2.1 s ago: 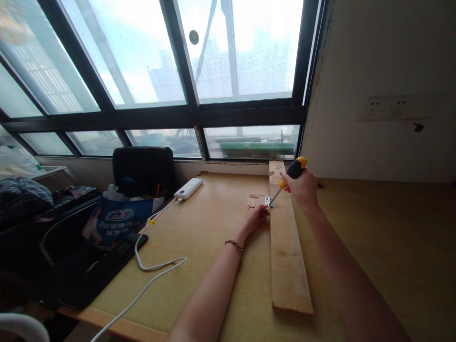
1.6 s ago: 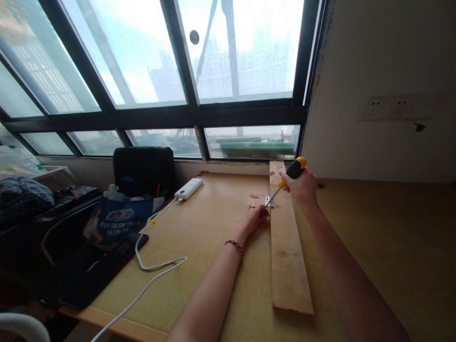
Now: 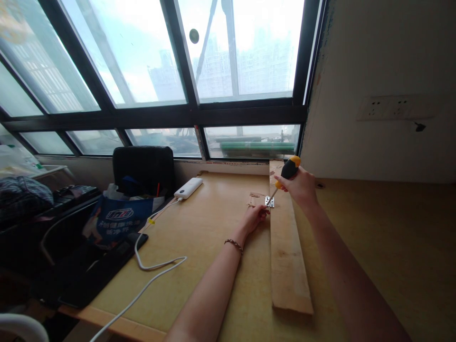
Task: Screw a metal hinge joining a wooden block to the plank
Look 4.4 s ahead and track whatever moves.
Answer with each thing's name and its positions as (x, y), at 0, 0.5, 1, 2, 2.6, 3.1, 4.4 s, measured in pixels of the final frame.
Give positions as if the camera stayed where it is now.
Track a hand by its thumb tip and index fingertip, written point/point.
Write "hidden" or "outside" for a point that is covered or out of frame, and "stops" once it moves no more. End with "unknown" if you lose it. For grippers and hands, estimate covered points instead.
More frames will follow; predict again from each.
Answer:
yellow and black screwdriver: (285, 176) (288, 176) (321, 170) (318, 221) (318, 222) (317, 217) (317, 217)
left hand: (266, 206)/(267, 209) (266, 206)/(267, 209) (265, 207)/(266, 209) (266, 206)/(266, 209) (266, 206)/(266, 208) (266, 206)/(267, 207) (249, 197)/(240, 195)
right hand: (276, 175)/(286, 174) (278, 171)/(287, 174) (313, 160)/(322, 165) (311, 214)/(315, 211) (320, 208)/(323, 206) (278, 212)/(284, 191) (266, 210)/(268, 194)

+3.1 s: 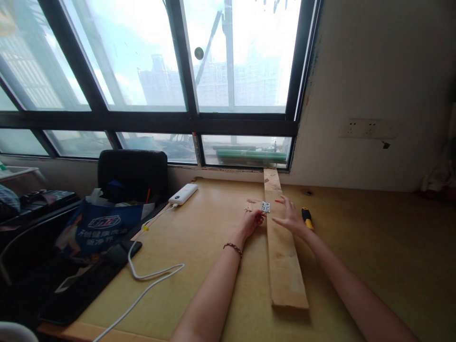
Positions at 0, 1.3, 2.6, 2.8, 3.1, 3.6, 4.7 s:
left hand: (263, 211)/(264, 212) (247, 202)/(239, 200) (263, 208)/(262, 206) (259, 206)/(259, 205) (238, 192)/(238, 190) (261, 202)/(258, 200) (264, 203)/(262, 201)
right hand: (274, 216)/(279, 196) (263, 215)/(265, 200) stops

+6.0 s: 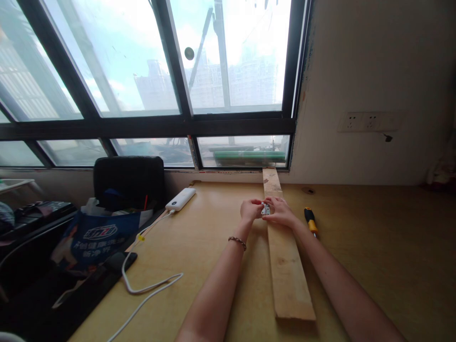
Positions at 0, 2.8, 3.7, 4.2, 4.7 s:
small wooden block: (258, 212) (258, 212) (258, 212) (253, 210) (212, 206)
left hand: (264, 206)/(262, 204) (225, 219)/(224, 212) (236, 203)/(237, 202) (253, 205)/(250, 206) (207, 200)/(208, 198)

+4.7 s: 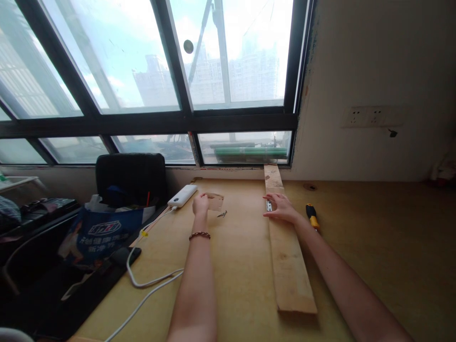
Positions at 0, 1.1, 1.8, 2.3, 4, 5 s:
yellow and black screwdriver: (313, 218) (313, 218) (313, 218) (317, 222) (295, 180) (289, 176)
small wooden block: (214, 202) (212, 215) stops
left hand: (209, 197)/(209, 195) (205, 209)/(202, 209) (253, 194)/(252, 192) (271, 201)/(273, 203) (272, 205)/(272, 205) (272, 205)/(272, 206)
right hand: (265, 216)/(265, 197) (265, 215)/(265, 197) (271, 205)/(273, 187) (311, 220)/(316, 222) (286, 179)/(291, 182) (280, 179)/(287, 177)

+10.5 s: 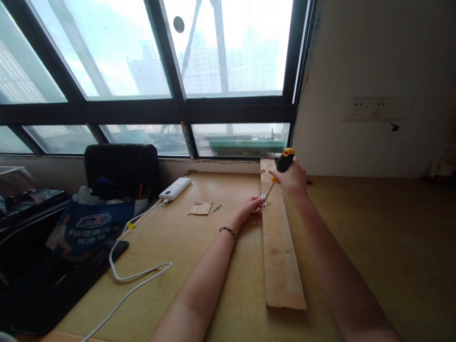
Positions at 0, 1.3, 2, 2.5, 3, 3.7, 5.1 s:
yellow and black screwdriver: (281, 169) (307, 215) stops
left hand: (265, 199)/(263, 205) (266, 199)/(263, 205) (265, 199)/(263, 198) (266, 198)/(265, 195) (267, 197)/(264, 195) (266, 196)/(264, 196) (254, 198)/(253, 193)
right hand: (271, 171)/(285, 163) (298, 202)/(305, 197) (264, 204)/(269, 187) (263, 204)/(269, 188) stops

